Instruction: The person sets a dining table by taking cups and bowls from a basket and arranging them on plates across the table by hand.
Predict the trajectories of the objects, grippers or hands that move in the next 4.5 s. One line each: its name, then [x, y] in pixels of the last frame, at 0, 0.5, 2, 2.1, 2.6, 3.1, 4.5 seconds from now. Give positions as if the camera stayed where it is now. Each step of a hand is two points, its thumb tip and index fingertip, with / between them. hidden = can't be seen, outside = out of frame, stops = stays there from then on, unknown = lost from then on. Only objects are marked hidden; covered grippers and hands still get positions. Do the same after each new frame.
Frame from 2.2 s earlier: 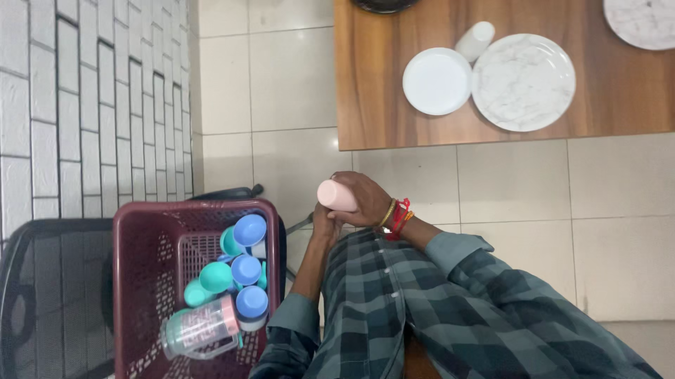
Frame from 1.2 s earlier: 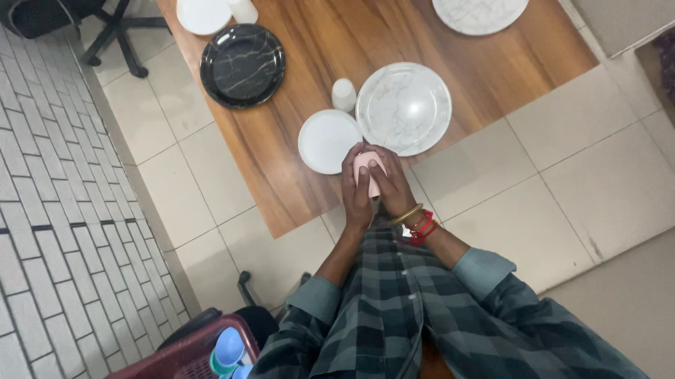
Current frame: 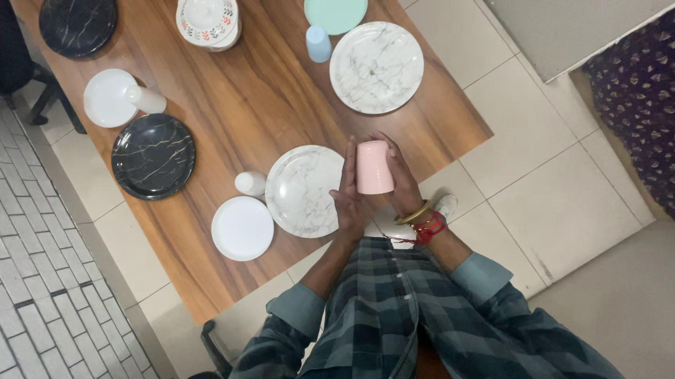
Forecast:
pink plastic tumbler: [373, 167] [512, 106] outside outside outside outside outside
left hand: [328, 191]/[350, 141] [478, 129]/[480, 85] outside outside outside outside outside
right hand: [394, 151]/[376, 133] [522, 94]/[488, 81] outside outside outside outside outside

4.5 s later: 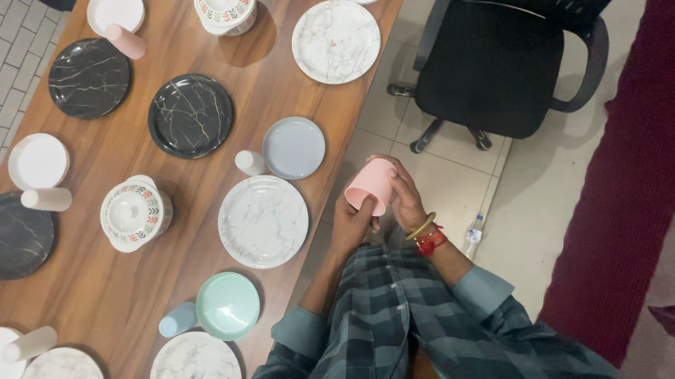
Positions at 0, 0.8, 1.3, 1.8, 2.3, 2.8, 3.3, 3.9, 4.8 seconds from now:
pink plastic tumbler: [370, 186] [417, 51] [400, 14] outside outside outside outside stops
left hand: [372, 197]/[377, 193] [402, 55]/[402, 58] [407, 36]/[387, 34] [366, 4]/outside [361, 18]/[337, 10] [370, 34]/[349, 33] [368, 40]/[348, 30] [367, 42]/[345, 27] [352, 14]/[321, 20]
right hand: [394, 172]/[376, 159] [428, 38]/[411, 49] [402, 17]/[394, 11] outside outside outside outside [356, 22]/[345, 0] [337, 10]/outside

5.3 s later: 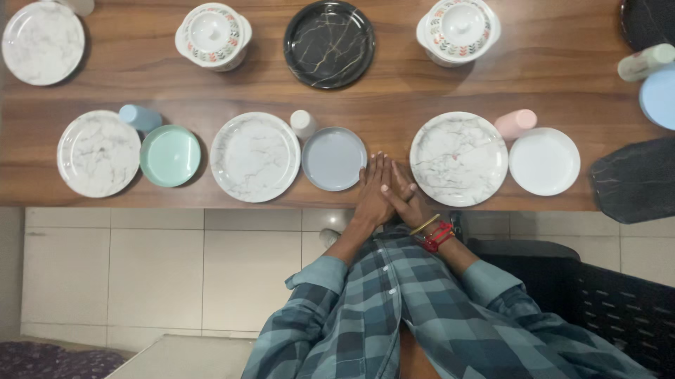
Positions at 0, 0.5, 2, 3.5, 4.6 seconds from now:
left hand: [412, 188]/[385, 157] [337, 210]/[315, 178] [164, 182]/[132, 162] [50, 209]/[43, 167] [2, 179]/[10, 137]
right hand: [384, 190]/[395, 162] [304, 216]/[320, 178] [144, 194]/[144, 154] [10, 203]/[28, 172] outside

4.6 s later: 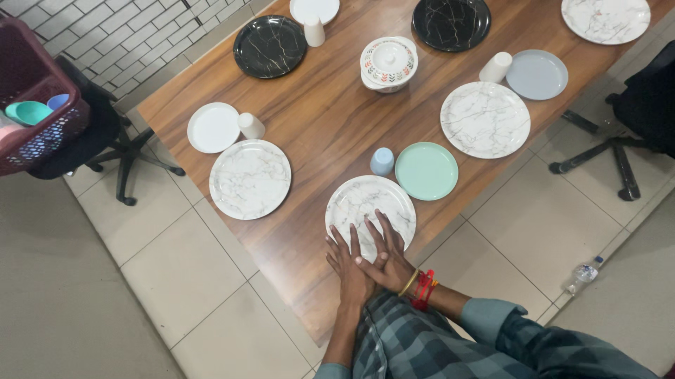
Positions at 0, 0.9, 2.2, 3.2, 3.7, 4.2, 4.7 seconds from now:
left hand: [389, 255]/[351, 225] [341, 280]/[312, 245] [243, 323]/[224, 281] [194, 213]/[194, 182] [168, 194]/[176, 168] [94, 164]/[100, 141] [30, 140]/[34, 127]
right hand: [359, 262]/[369, 220] [316, 280]/[338, 245] [213, 321]/[237, 286] [172, 207]/[189, 181] [147, 185]/[167, 164] [68, 157]/[92, 138] [0, 140]/[16, 117]

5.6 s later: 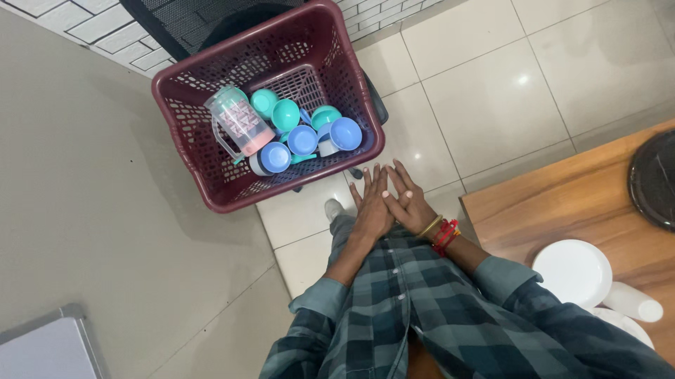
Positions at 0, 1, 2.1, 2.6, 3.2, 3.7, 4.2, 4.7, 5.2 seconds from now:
small blue plastic bowl: [345, 134] [345, 134] [345, 134] [315, 103] [354, 120] [426, 165] [464, 249] [506, 316] [543, 322]
left hand: [409, 194]/[382, 167] [374, 171]/[364, 146] [333, 154]/[348, 138] [320, 127]/[332, 109] [344, 95]/[356, 111] [415, 143]/[433, 153] [513, 252]/[506, 255] [535, 309]/[530, 312] [548, 297]/[541, 299]
right hand: [386, 195]/[390, 167] [355, 159]/[367, 148] [346, 170]/[359, 149] [346, 170]/[360, 149] [359, 124]/[374, 109] [421, 160]/[425, 159] [492, 250]/[476, 232] [535, 343]/[522, 317] [519, 324]/[536, 313]

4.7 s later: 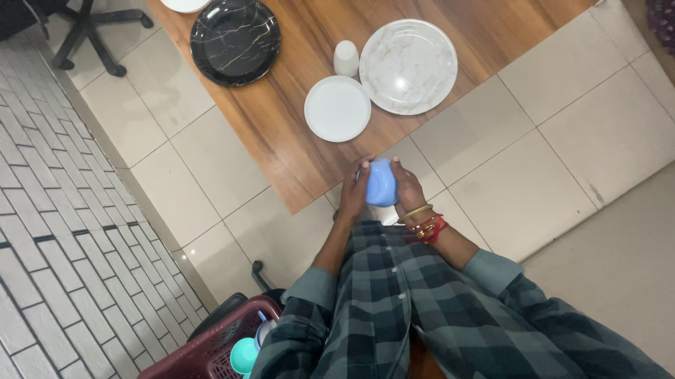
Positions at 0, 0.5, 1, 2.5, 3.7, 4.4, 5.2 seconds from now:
small blue plastic bowl: [381, 182] [383, 136] [370, 93] [331, 84] stops
left hand: [365, 162]/[374, 157] [359, 138]/[366, 134] [360, 100]/[353, 95] [332, 111]/[321, 106] [336, 113]/[320, 109] [339, 111]/[321, 109] [348, 141]/[335, 135]
right hand: [397, 158]/[378, 167] [387, 165]/[372, 153] [391, 110]/[383, 95] [348, 92]/[345, 66] [347, 102]/[352, 83] [346, 101]/[360, 91] [335, 150]/[334, 134]

